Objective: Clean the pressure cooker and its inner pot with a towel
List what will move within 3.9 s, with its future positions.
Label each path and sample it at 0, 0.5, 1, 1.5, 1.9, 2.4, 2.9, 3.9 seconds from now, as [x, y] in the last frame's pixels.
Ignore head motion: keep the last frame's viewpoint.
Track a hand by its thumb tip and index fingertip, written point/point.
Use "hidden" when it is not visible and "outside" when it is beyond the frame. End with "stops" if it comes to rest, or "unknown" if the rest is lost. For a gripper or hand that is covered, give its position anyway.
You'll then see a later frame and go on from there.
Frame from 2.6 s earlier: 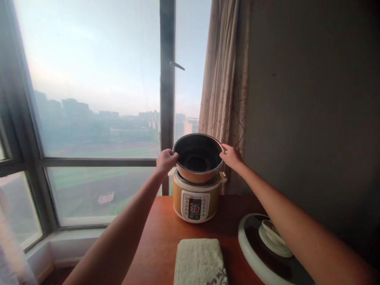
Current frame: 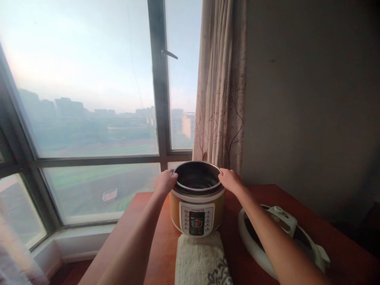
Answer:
gold and white pressure cooker body: [197, 207] [199, 213] [198, 213] [198, 216] stops
white and brown pressure cooker lid: [282, 240] [282, 240] [282, 240] [266, 227] [267, 204] [214, 175] [190, 177] [195, 180]
right hand: [218, 175]/[220, 176] [231, 180]/[229, 173] [262, 210]/[261, 209] [267, 217]/[266, 213] [277, 183]/[280, 184] [214, 151]/[218, 150] [186, 158]/[194, 157] [188, 158]/[194, 159]

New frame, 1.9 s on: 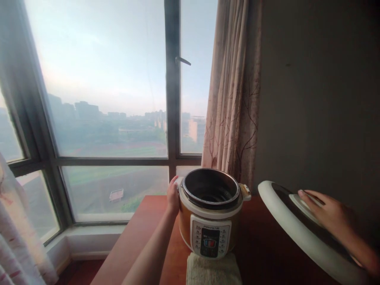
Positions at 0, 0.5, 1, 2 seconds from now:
white and brown pressure cooker lid: [310, 225] [237, 184] [207, 184] [211, 187]
right hand: [298, 195]/[300, 196] [228, 158]/[232, 157] [198, 163]/[205, 162] [199, 164]/[205, 165]

